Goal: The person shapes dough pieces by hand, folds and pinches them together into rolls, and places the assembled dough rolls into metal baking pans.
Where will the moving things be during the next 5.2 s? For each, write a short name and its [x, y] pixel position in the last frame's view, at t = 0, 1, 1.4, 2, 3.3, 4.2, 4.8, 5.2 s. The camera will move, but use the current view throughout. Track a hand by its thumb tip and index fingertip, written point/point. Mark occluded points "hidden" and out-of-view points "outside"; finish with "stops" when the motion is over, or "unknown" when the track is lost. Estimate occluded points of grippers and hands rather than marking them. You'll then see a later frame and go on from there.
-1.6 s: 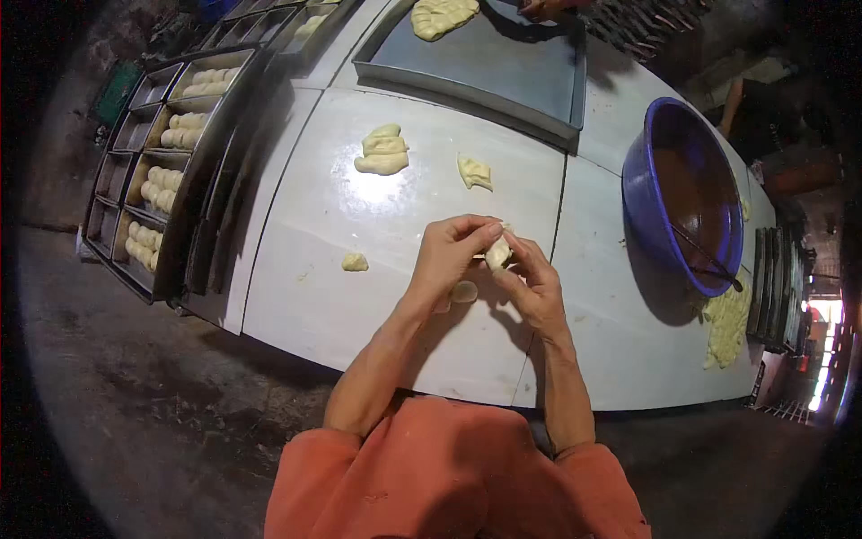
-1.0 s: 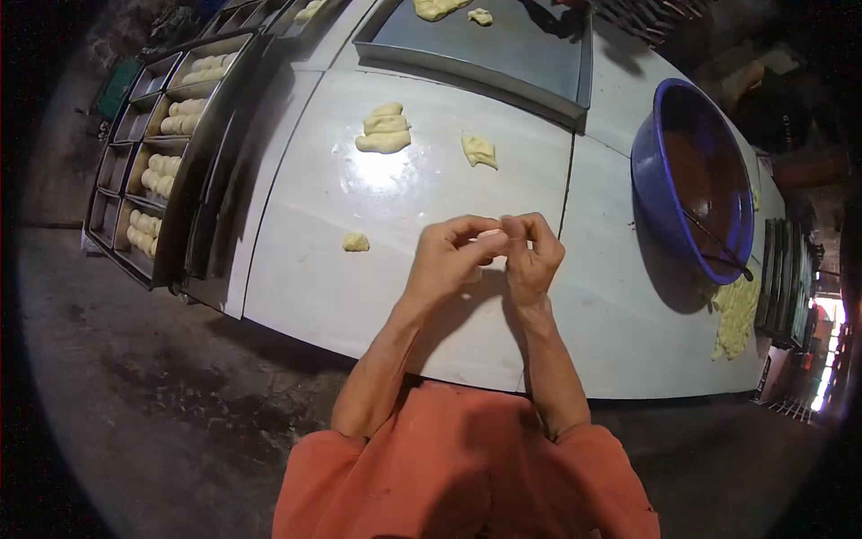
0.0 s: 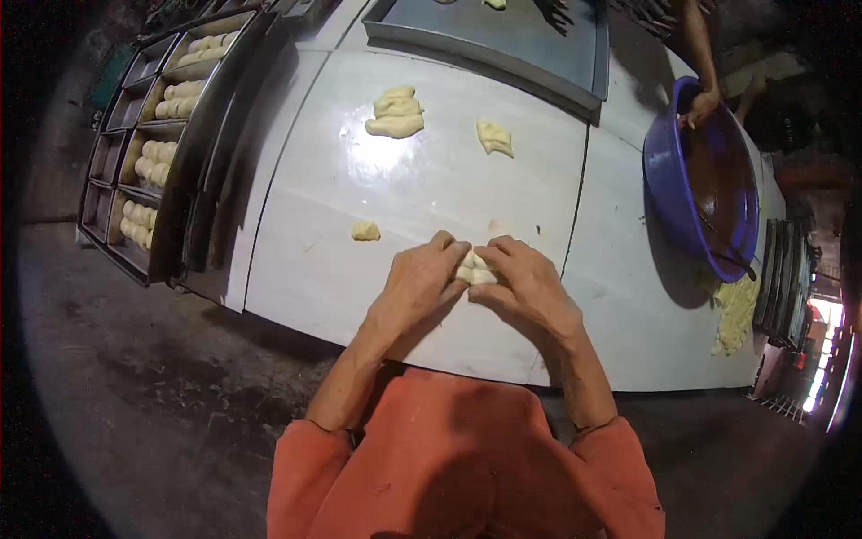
pale dough piece: [494, 137] [546, 195] [566, 225] [574, 236] [689, 204] [561, 214] [560, 229] [539, 244]
left hand: [464, 281]/[466, 241] [535, 181]/[532, 182] [575, 221]/[566, 208] [568, 222]/[565, 193] [607, 257]/[599, 237] [563, 208]/[558, 194] [550, 226]/[557, 213] [539, 232]/[539, 232]
right hand: [482, 286]/[484, 250] [542, 193]/[545, 190] [580, 220]/[581, 201] [576, 233]/[575, 227] [685, 190]/[678, 193] [560, 220]/[563, 206] [553, 234]/[562, 220] [545, 241]/[552, 230]

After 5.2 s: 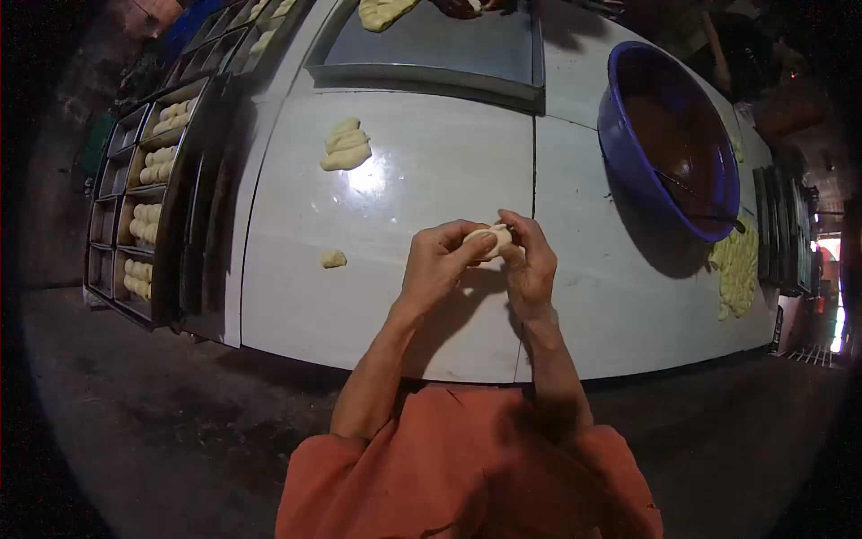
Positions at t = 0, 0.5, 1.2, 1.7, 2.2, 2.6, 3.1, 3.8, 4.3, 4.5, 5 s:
pale dough piece: [489, 241] [458, 280] [471, 275] stops
large clump of dough pieces: hidden hidden hidden [686, 238] [683, 230] [671, 293] [601, 215] [446, 150] [438, 156] stops
pale dough piece: hidden hidden hidden hidden hidden hidden hidden hidden [545, 208] [584, 215] [565, 215]
left hand: [487, 230]/[492, 230] [451, 294]/[452, 243] [447, 288]/[457, 228] [663, 261]/[648, 240] [684, 214]/[679, 220] [665, 284]/[650, 273] [586, 217]/[569, 162] [440, 165]/[438, 136] [448, 157]/[452, 130] [480, 171]/[470, 139] [554, 220]/[551, 214]
right hand: [493, 237]/[502, 226] [471, 282]/[477, 256] [527, 281]/[538, 258] [691, 265]/[690, 267] [683, 235]/[688, 233] [674, 294]/[671, 285] [605, 213]/[595, 183] [466, 171]/[485, 157] [554, 210]/[564, 197] [600, 211]/[601, 199] [564, 215]/[558, 196]

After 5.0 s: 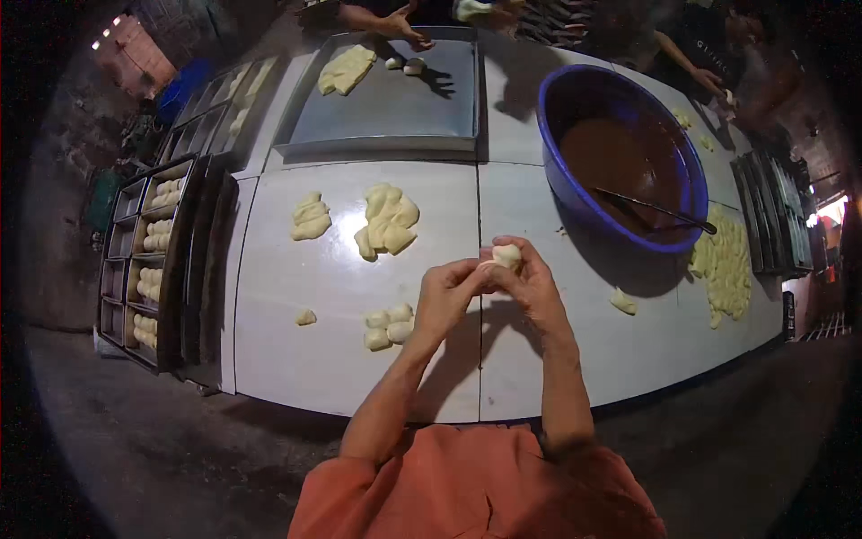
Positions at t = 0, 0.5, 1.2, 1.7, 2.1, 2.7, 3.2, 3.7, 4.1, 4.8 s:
pale dough piece: [504, 257] [470, 269] [449, 286] [458, 279] [492, 269] [604, 190] [607, 172] [568, 211] [606, 190] [574, 189]
left hand: [490, 264]/[493, 258] [441, 266]/[446, 267] [319, 312]/[312, 299] [388, 295]/[330, 258] [523, 288]/[490, 221] [497, 278]/[484, 247] [490, 276]/[483, 252] [592, 217]/[556, 176] [547, 256]/[533, 229] [544, 226]/[550, 220]
right hand: [499, 257]/[496, 240] [463, 264]/[463, 253] [444, 282]/[442, 274] [451, 286]/[458, 262] [505, 262]/[503, 251] [605, 171]/[601, 171] [615, 149]/[606, 148] [609, 213]/[580, 189] [605, 171]/[603, 173] [586, 154]/[579, 158]

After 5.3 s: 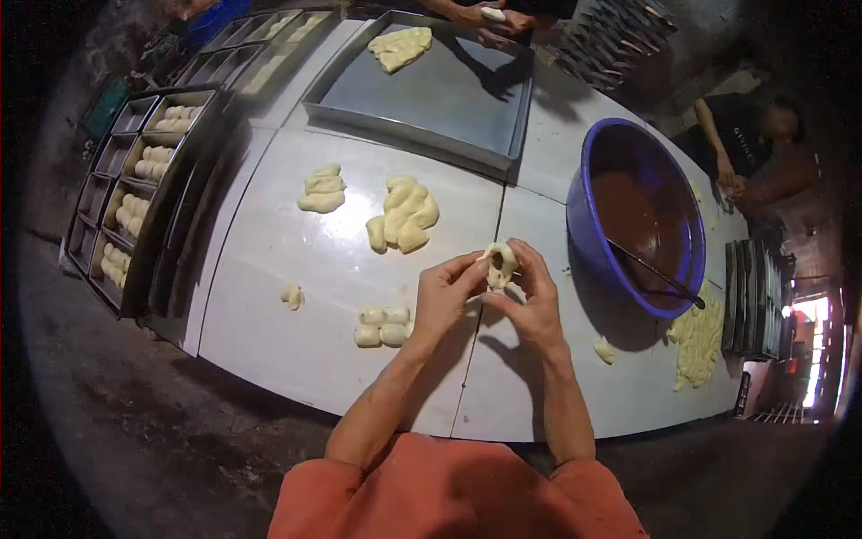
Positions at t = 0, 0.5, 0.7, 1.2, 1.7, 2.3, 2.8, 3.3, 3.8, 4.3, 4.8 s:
pale dough piece: [498, 265] [466, 282] [472, 271] [450, 294] [418, 313] stops
small oblong dough piece: [605, 350] [605, 350] [605, 350] [605, 350] [605, 350] [605, 350] [598, 348] [494, 333] [506, 326] [550, 315] [632, 251]
left hand: [484, 259]/[486, 252] [469, 257]/[470, 254] [467, 270]/[468, 261] [445, 279]/[449, 275] [405, 344]/[401, 288] [397, 347]/[398, 297] [445, 336]/[442, 309] [490, 323]/[488, 316] [496, 327]/[495, 315] [569, 330]/[553, 271] [515, 294]/[505, 268]
right hand: [494, 281]/[508, 244] [476, 286]/[472, 269] [471, 288]/[474, 266] [455, 282]/[461, 275] [431, 316]/[430, 295] [422, 345]/[423, 306] [598, 339]/[606, 329] [499, 330]/[489, 318] [507, 324]/[508, 307] [561, 308]/[556, 290] [632, 238]/[630, 231]

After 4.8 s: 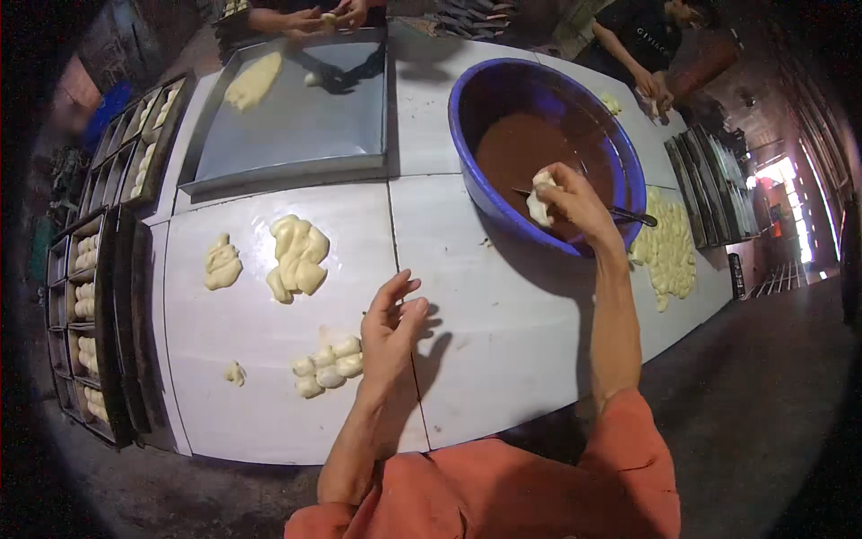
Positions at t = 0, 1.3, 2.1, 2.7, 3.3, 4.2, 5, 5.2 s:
small oblong dough piece: [541, 198] [518, 235] [526, 181] [415, 275] [394, 298] [391, 317] [377, 348] [368, 349]
left hand: [422, 298]/[407, 271] [448, 299]/[378, 238] [426, 288]/[418, 266] [393, 269]/[405, 266] [388, 274]/[391, 262] [389, 305]/[396, 289] [354, 363]/[324, 319] [364, 367]/[346, 331]
right hand: [538, 184]/[535, 176] [538, 216]/[529, 203] [522, 159]/[516, 165] [429, 284]/[423, 242] [405, 274]/[398, 263] [392, 315]/[400, 301] [389, 333]/[387, 329] [379, 336]/[382, 330]

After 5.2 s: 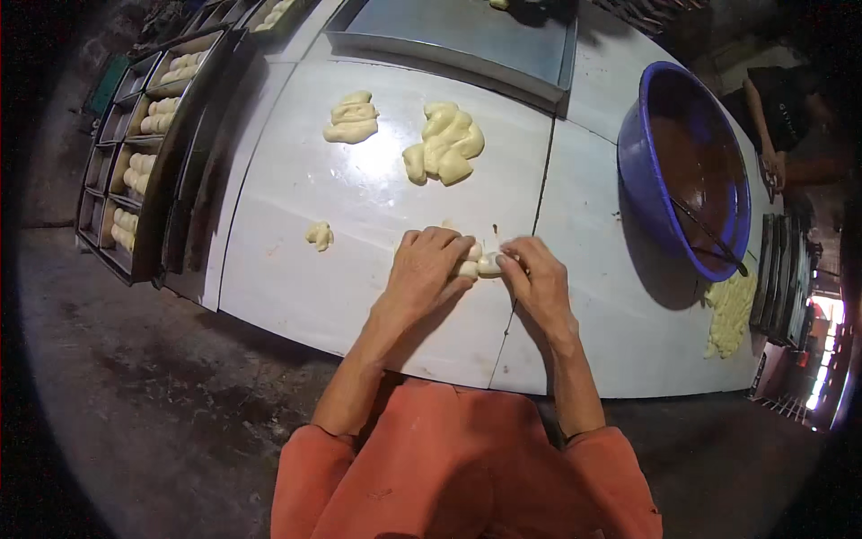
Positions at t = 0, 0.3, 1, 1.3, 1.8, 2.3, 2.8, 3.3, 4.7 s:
soft dough piece: hidden hidden [370, 109] [384, 103] [397, 104] [427, 67] [541, 144] [654, 193] [568, 194]
left hand: [473, 281]/[474, 238] [460, 272]/[456, 220] [361, 123]/[337, 95] [386, 121]/[357, 81] [396, 121]/[387, 94] [403, 124]/[379, 91] [517, 146]/[502, 112] [640, 245]/[617, 161] [545, 183]/[546, 178]
right hand: [503, 257]/[505, 253] [495, 222]/[499, 216] [374, 79]/[383, 87] [374, 89]/[381, 97] [384, 102]/[394, 101] [439, 59]/[434, 46] [533, 140]/[541, 129] [688, 174]/[674, 163] [561, 211]/[579, 173]

